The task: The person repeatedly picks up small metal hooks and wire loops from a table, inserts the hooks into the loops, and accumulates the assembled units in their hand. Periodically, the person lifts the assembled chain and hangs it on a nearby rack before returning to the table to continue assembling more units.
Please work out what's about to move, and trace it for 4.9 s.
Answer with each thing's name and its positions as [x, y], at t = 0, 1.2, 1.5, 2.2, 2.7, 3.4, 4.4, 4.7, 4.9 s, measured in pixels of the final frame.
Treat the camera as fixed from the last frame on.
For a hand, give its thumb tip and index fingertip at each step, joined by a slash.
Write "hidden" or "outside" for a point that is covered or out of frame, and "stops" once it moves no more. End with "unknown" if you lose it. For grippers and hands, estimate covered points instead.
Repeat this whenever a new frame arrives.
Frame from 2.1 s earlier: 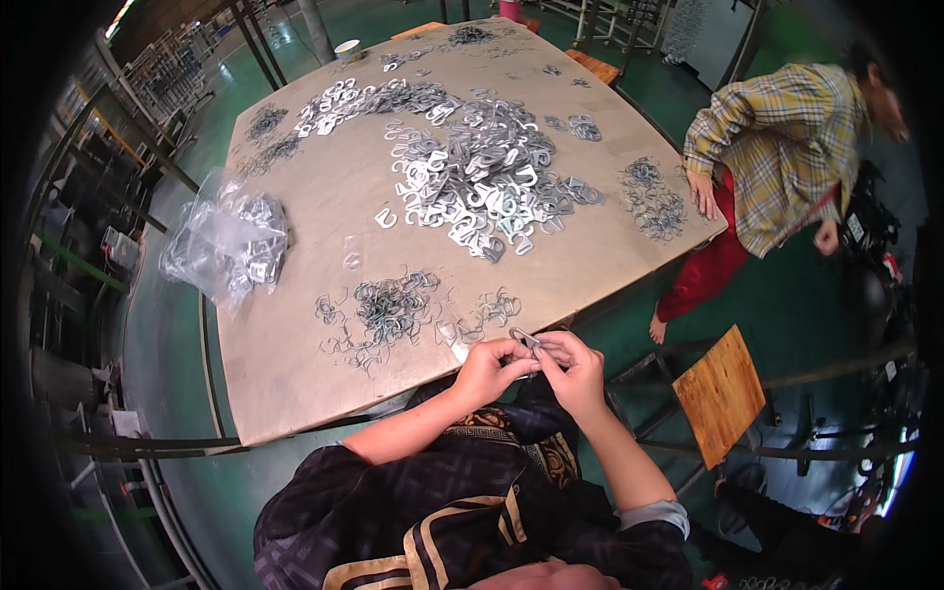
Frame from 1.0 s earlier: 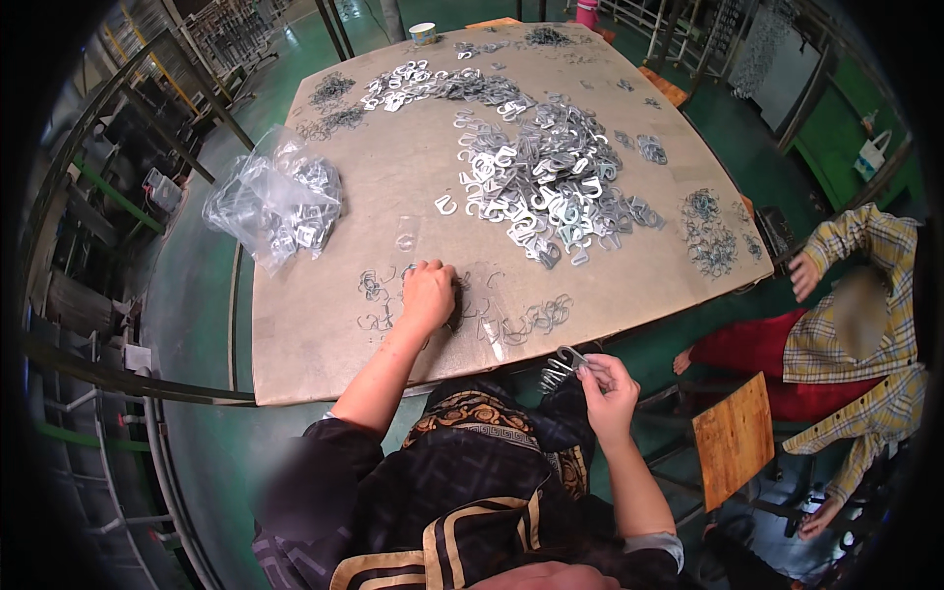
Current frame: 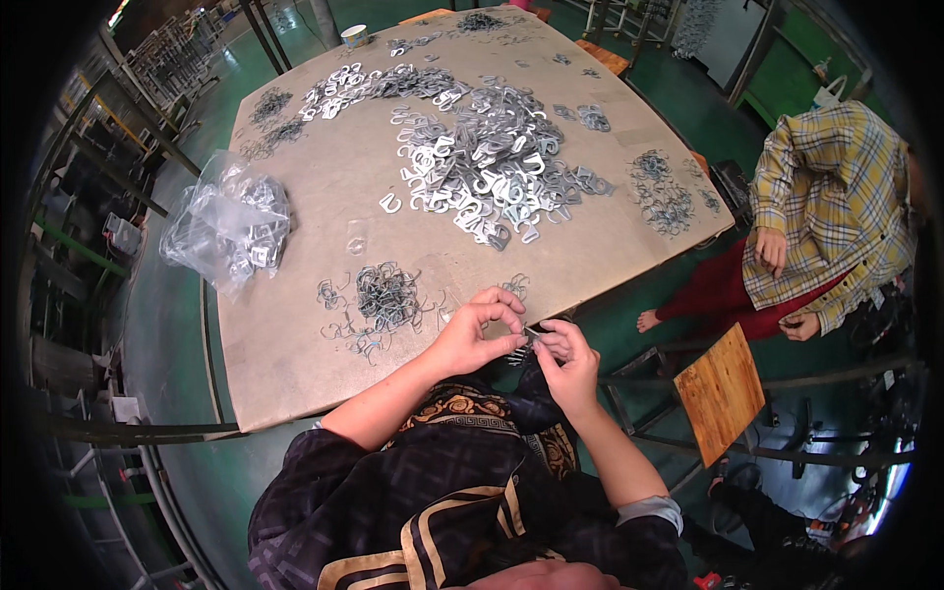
chain of metal hooks and wire loops: [524, 344] [514, 362] [512, 351] [515, 345] [526, 346] [521, 355] stops
flat silver metal hook: [529, 233] [529, 232] [515, 264] [521, 334] hidden hidden hidden hidden hidden
left hand: [521, 343]/[515, 333] [525, 374]/[521, 365] [520, 359]/[517, 351] [509, 349]/[501, 335] [418, 283]/[417, 263] [424, 279]/[421, 278] [419, 250]/[411, 248] [451, 269]/[440, 264] [456, 267]/[440, 261]
right hand: [537, 345]/[544, 325] [529, 242]/[543, 229] [524, 270]/[530, 261] [537, 339]/[540, 327] [542, 344]/[545, 334] [537, 351]/[539, 342] stops

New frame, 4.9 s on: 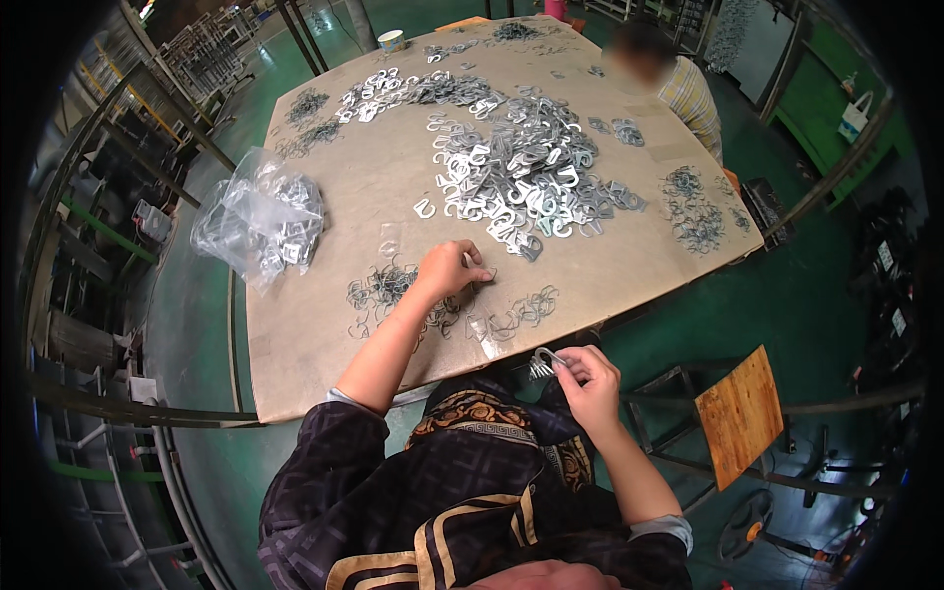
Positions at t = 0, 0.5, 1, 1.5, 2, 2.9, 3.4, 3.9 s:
left hand: [487, 275]/[472, 269] [503, 287]/[480, 277] [513, 276]/[492, 274] [532, 290]/[505, 278] [545, 289]/[524, 277] [570, 319]/[544, 318] [561, 299]/[535, 304] [564, 291]/[541, 303]
right hand: [557, 365]/[561, 356] [560, 364]/[563, 355] [560, 365]/[562, 357] [558, 365]/[560, 357] [552, 367]/[554, 358] [540, 359]/[544, 330] [546, 355]/[548, 317] [544, 351]/[546, 313]

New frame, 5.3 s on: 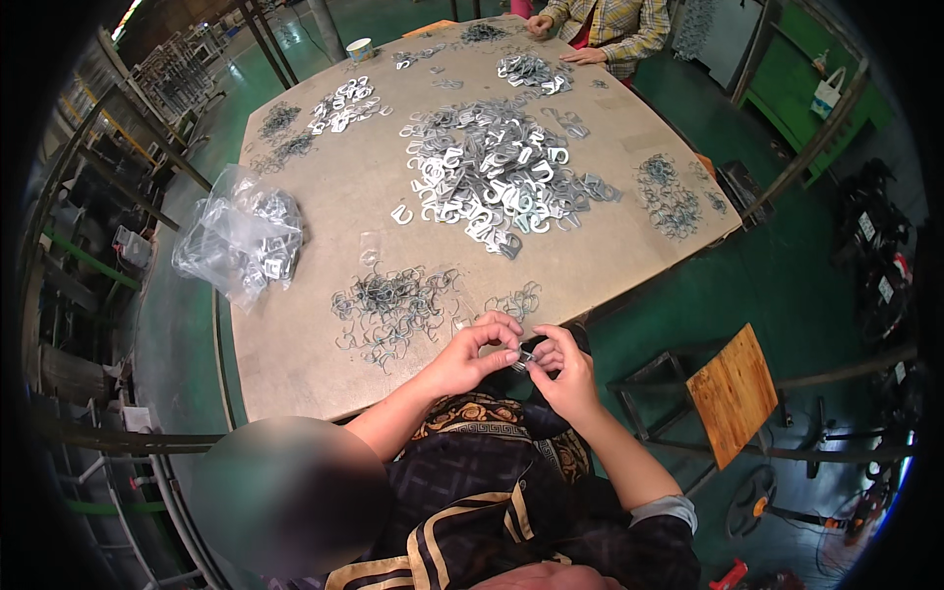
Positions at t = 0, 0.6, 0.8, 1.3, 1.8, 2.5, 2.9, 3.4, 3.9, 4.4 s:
chain of metal hooks and wire loops: [522, 358] [516, 364] [521, 368] [521, 380] [532, 359] [528, 366] [525, 367] [529, 367] stops
flat silver metal hook: [510, 246] [510, 246] [510, 246] [517, 245] [534, 339] [527, 359] hidden hidden hidden hidden
left hand: [514, 357]/[512, 351] [518, 363]/[516, 357] [525, 374]/[522, 368] [529, 385]/[525, 380] [527, 376]/[524, 368] [520, 373]/[516, 366] [462, 310]/[456, 312] [446, 288]/[443, 279] [442, 281]/[441, 277] [462, 292]/[460, 290]
right hand: [529, 364]/[535, 329] [537, 352]/[543, 321] [532, 289]/[541, 270] [516, 259]/[525, 249] [549, 345]/[541, 334] [545, 371]/[540, 347] [549, 373]/[539, 350] [553, 368]/[544, 345] [551, 361]/[539, 337] [548, 363]/[538, 336]

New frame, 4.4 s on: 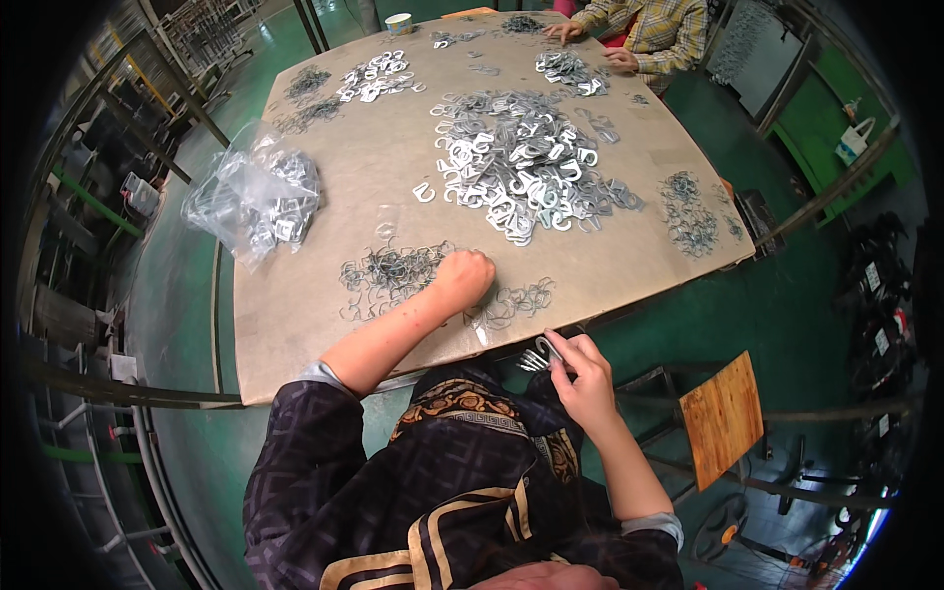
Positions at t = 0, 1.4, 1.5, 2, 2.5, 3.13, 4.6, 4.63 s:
chain of metal hooks and wire loops: [538, 355] [519, 358] [518, 366] [522, 384] [515, 365] [535, 342] [528, 349] [531, 350]
flat silver metal hook: hidden hidden hidden [521, 228] [542, 280] [545, 328] hidden hidden
left hand: [474, 279]/[472, 276] [531, 375]/[527, 365] [532, 381]/[527, 372] [532, 396]/[525, 388] [536, 377]/[528, 366] [520, 334]/[514, 332] [539, 360]/[537, 352] [541, 362]/[539, 355]
right hand: [555, 361]/[548, 333] [557, 347]/[558, 310] [556, 308]/[556, 281] [523, 236]/[525, 220] [548, 285]/[554, 284] [549, 336]/[554, 333] [570, 291]/[576, 275] [569, 278]/[577, 258]

